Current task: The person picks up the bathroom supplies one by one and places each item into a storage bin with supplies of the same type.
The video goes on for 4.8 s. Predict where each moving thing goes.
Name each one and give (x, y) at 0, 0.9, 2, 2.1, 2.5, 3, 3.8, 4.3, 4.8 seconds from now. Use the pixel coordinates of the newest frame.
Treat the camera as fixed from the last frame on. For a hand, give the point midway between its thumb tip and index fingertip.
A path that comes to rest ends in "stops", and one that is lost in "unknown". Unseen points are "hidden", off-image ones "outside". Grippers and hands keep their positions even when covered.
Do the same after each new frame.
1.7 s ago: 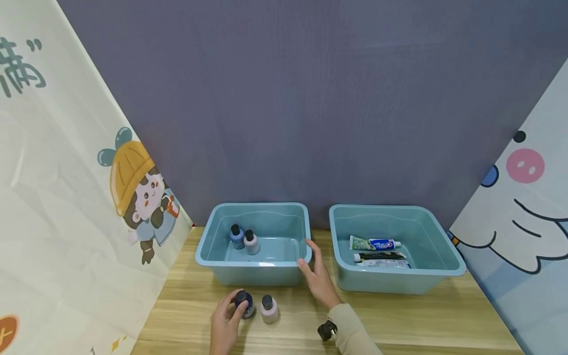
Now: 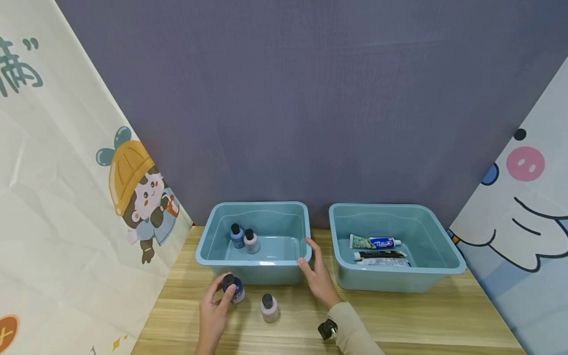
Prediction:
dark blue bottle with black cap: (234, 289) (230, 282) (224, 267) (224, 264) (222, 256) (225, 247) (236, 235) (239, 232) (240, 232)
left hand: (232, 282) (227, 274) (219, 258) (219, 256) (216, 248) (221, 238) (235, 227) (239, 222) (242, 220)

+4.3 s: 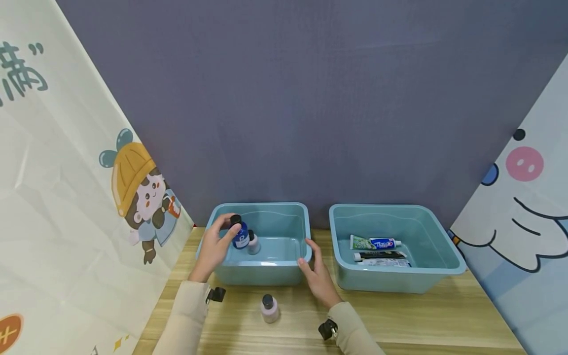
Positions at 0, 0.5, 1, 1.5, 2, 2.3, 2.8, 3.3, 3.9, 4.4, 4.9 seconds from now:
dark blue bottle with black cap: (240, 233) (241, 232) (247, 230) (249, 227) (252, 230) (255, 230) (259, 231) (263, 231) stops
left hand: (239, 222) (242, 220) (249, 218) (251, 215) (256, 219) (258, 220) (262, 222) (265, 222) (264, 223) stops

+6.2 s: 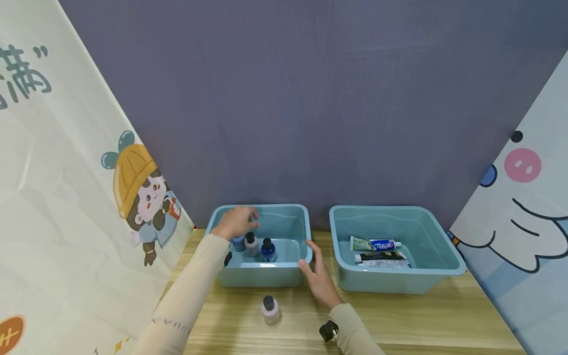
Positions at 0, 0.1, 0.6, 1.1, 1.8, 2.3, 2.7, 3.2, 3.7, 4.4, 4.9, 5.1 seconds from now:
left hand: (260, 224) (261, 226) (259, 237) (253, 250) (268, 291) (272, 304) (272, 306) (273, 304) (273, 304) (271, 302) (268, 299) (266, 296)

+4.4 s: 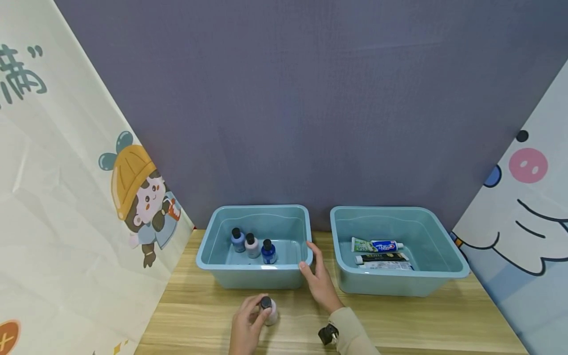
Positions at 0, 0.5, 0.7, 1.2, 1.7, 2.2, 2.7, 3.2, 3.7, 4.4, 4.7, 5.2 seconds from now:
pale pink bottle with black cap: (269, 311) (267, 307) (265, 305) (261, 301) (259, 295) (257, 290) (254, 286) (251, 282) (247, 274) (240, 261) (238, 256) (236, 249)
left hand: (271, 305) (268, 301) (266, 298) (261, 292) (259, 287) (257, 281) (253, 275) (250, 270) (245, 265) (238, 252) (236, 245) (235, 239)

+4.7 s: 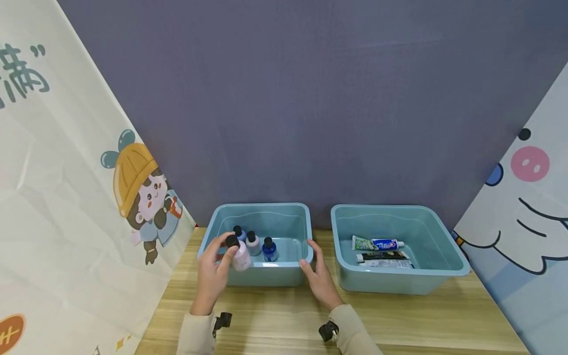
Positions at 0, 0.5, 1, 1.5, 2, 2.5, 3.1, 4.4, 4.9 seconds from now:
pale pink bottle with black cap: (239, 253) (237, 247) (234, 243) (236, 241) (239, 242) (236, 243) (236, 243) (236, 245) (248, 258)
left hand: (237, 243) (236, 237) (235, 232) (240, 231) (241, 231) (238, 233) (234, 235) (234, 234) (232, 230)

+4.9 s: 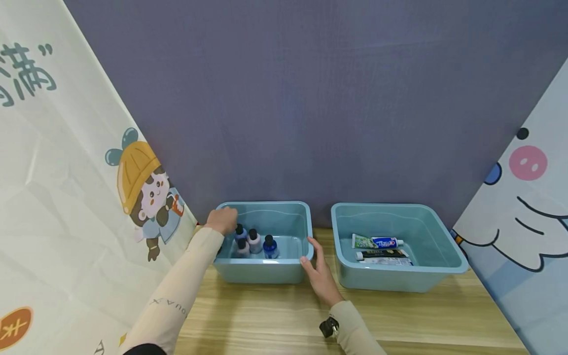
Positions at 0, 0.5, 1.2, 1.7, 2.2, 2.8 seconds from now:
left hand: (234, 227) (231, 229) (239, 238) (237, 241) (233, 254) (236, 269)

